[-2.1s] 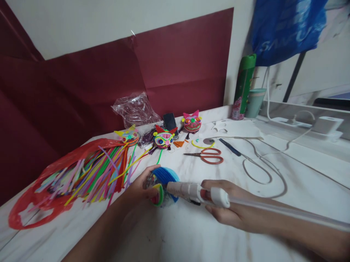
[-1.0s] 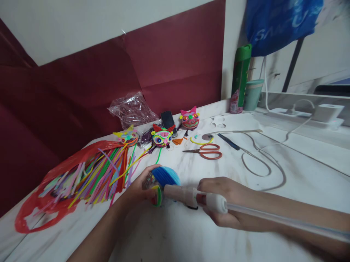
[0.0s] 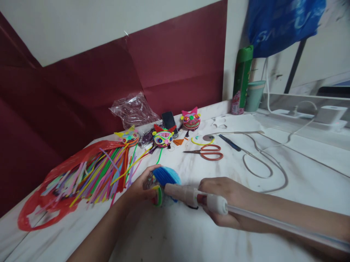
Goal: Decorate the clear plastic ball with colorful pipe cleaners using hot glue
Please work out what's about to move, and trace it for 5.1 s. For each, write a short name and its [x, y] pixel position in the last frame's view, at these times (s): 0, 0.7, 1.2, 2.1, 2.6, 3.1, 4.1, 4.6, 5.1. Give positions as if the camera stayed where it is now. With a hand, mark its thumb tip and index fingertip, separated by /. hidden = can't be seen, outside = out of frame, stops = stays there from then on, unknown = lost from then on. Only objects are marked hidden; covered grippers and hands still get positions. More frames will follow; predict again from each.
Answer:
white hot glue gun: [195, 197] [195, 200] [196, 199] [205, 149] [210, 152] [205, 159] stops
left hand: [156, 191]/[161, 167] [155, 192]/[160, 166] [156, 192]/[161, 167] [159, 193]/[161, 168] [160, 191]/[161, 168] [164, 187]/[161, 168] [164, 187]/[162, 168] [163, 188]/[163, 169] [161, 188]/[163, 167]
right hand: [207, 207]/[210, 212] [208, 207]/[212, 214] [209, 207]/[212, 211] [210, 157]/[209, 155] [220, 158]/[220, 156] [184, 202]/[169, 189] [181, 209]/[167, 195] [182, 210]/[167, 196] [184, 207]/[168, 192]

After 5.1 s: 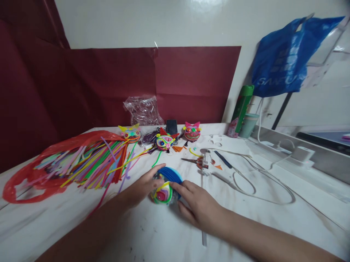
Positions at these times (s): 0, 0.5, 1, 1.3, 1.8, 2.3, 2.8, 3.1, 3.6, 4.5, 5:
left hand: [164, 182]/[165, 165] [164, 185]/[165, 165] [166, 183]/[166, 167] [166, 183]/[167, 167] [167, 184]/[167, 167] [164, 171]/[166, 166] [166, 176]/[167, 167] [168, 175]/[167, 169] [170, 175]/[167, 171] [169, 176]/[168, 171] [169, 179]/[168, 172]
right hand: [180, 203]/[169, 187] [181, 205]/[168, 188] [180, 205]/[170, 189] [181, 204]/[170, 189] [180, 204]/[168, 190] [185, 190]/[174, 178] [186, 189]/[175, 173] [187, 191]/[176, 174] [182, 200]/[178, 172] stops

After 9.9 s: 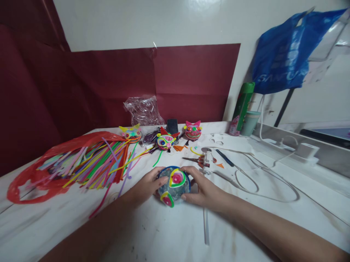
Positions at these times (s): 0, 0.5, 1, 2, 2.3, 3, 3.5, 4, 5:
left hand: [169, 177]/[170, 171] [169, 177]/[170, 171] [168, 177]/[170, 171] [168, 177]/[170, 171] [169, 177]/[170, 171] [169, 177]/[170, 171] [169, 177]/[170, 170] [169, 180]/[170, 170] [172, 194]/[167, 165]

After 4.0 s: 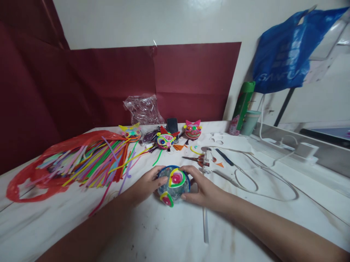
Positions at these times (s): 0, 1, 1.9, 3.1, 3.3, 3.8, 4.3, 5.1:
clear plastic ball decorated with blue pipe cleaners and eyes: [173, 185] [172, 181] [170, 180] [170, 174] [170, 173] [171, 172] [172, 172] [173, 175]
left hand: [169, 179]/[170, 169] [171, 193]/[167, 164] [172, 179]/[162, 166] [170, 184]/[161, 162] [169, 182]/[161, 161] [152, 164]/[154, 157] [170, 176]/[165, 164] [166, 176]/[164, 163]
right hand: [182, 196]/[179, 171] [180, 198]/[177, 170] [178, 190]/[180, 165] [181, 183]/[181, 165] [181, 183]/[181, 165] [187, 176]/[184, 163] [181, 181]/[183, 162] [183, 190]/[181, 166]

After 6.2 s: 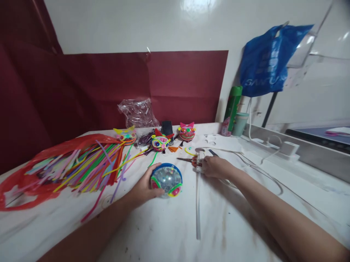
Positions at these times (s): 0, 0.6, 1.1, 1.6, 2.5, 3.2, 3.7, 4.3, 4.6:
clear plastic ball decorated with blue pipe cleaners and eyes: [166, 180] [167, 181] [169, 182] [167, 183] [157, 177] stops
white hot glue gun: [201, 162] [202, 153] [190, 162] [189, 165] [176, 183] stops
left hand: [164, 191]/[161, 165] [163, 193]/[161, 166] [168, 193]/[161, 166] [166, 192]/[158, 165] [156, 188]/[155, 161] stops
right hand: [203, 170]/[204, 167] [208, 160]/[208, 159] [191, 171]/[183, 172] [188, 175]/[186, 184] [186, 194]/[188, 197] [186, 194]/[184, 196] [187, 198]/[185, 198] stops

